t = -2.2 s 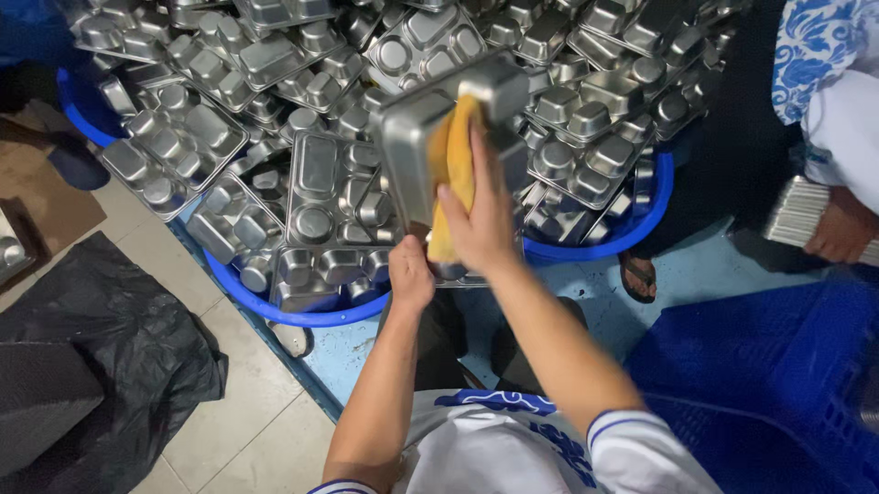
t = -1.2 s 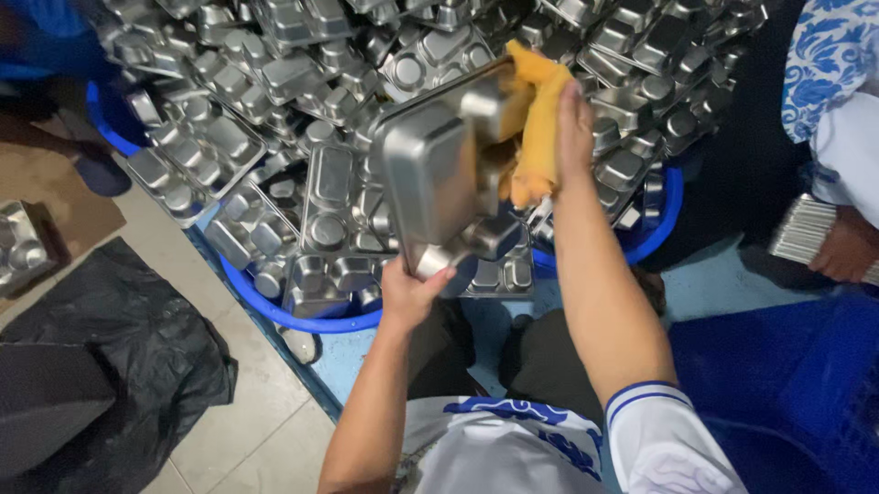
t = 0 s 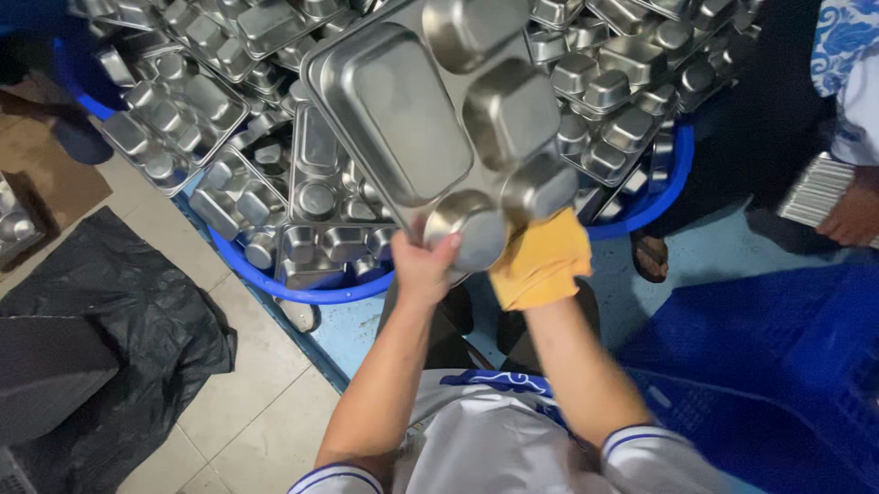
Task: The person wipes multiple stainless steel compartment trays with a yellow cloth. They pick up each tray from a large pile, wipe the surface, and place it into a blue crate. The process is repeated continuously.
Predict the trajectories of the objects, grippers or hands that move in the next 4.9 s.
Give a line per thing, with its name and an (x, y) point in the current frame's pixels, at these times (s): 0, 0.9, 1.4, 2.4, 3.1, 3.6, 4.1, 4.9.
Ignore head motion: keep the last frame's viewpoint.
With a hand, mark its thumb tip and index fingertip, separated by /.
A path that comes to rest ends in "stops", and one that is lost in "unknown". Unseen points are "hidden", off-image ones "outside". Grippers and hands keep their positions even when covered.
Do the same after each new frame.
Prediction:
stainless steel compartment tray: (437, 123) (480, 114) (424, 114) (438, 234) (490, 247) (476, 248) (465, 232) (461, 207)
yellow cloth: (543, 261) (507, 267) (579, 217) (572, 224) (589, 166) (557, 231) (499, 196) (521, 236)
left hand: (459, 238)/(442, 211) (387, 233)/(416, 205) (326, 205)/(361, 188) (294, 215)/(347, 197) (406, 282)/(420, 226) (406, 290)/(406, 216) (422, 279)/(417, 199) (402, 274)/(398, 219)
right hand: (546, 161)/(523, 160) (551, 172)/(533, 165) (568, 143)/(546, 138) (562, 265)/(555, 261) (529, 209)/(584, 133) (535, 225)/(543, 193) (475, 256)/(481, 208) (479, 294)/(501, 226)

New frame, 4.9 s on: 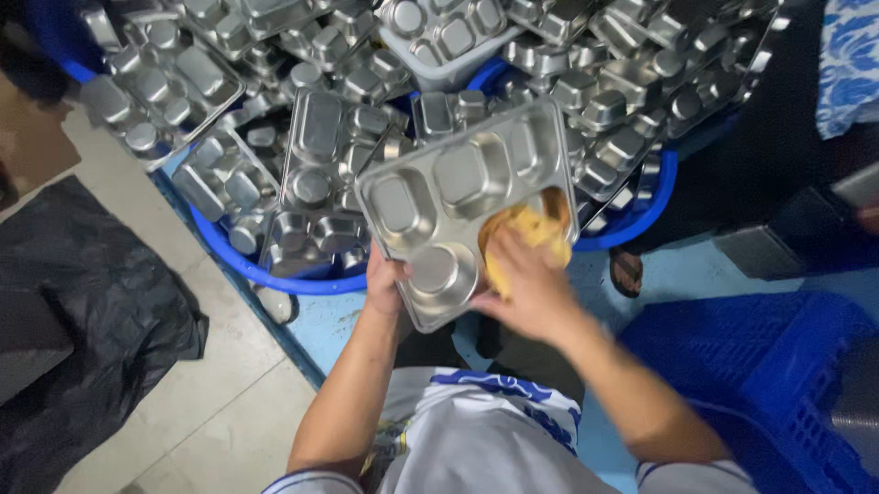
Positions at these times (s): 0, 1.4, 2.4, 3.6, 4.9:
stainless steel compartment tray: (464, 209) (486, 158) outside hidden hidden
yellow cloth: (525, 242) (540, 318) outside (553, 231) (494, 235)
left hand: (400, 272)/(398, 215) (405, 248)/(418, 204) outside (553, 220)/(551, 197) (471, 235)/(472, 187)
right hand: (478, 297)/(505, 231) (588, 283)/(553, 261) outside (578, 228)/(585, 210) (536, 242)/(505, 227)

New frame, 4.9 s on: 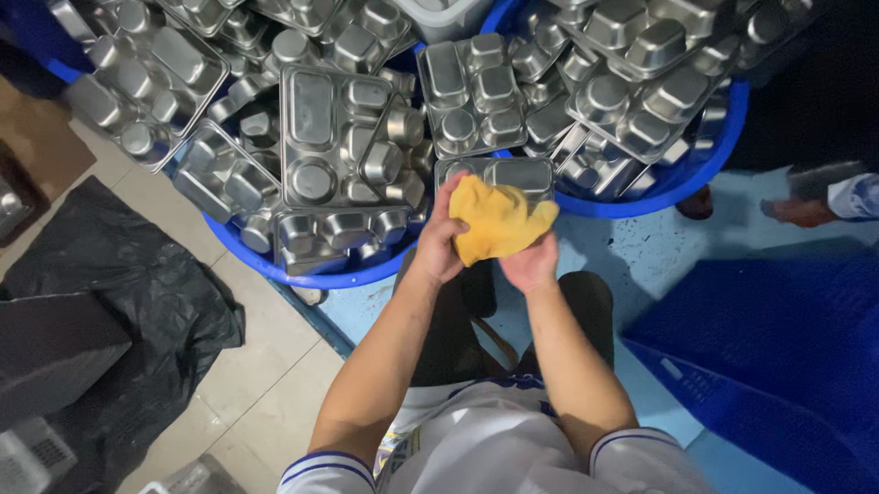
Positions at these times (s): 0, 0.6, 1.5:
yellow cloth: (497, 220) (476, 225) (498, 222)
left hand: (466, 229)/(466, 171) (460, 220)/(455, 172) (453, 233)/(463, 215)
right hand: (548, 221)/(513, 204) (533, 230)/(498, 208) (536, 226)/(531, 190)

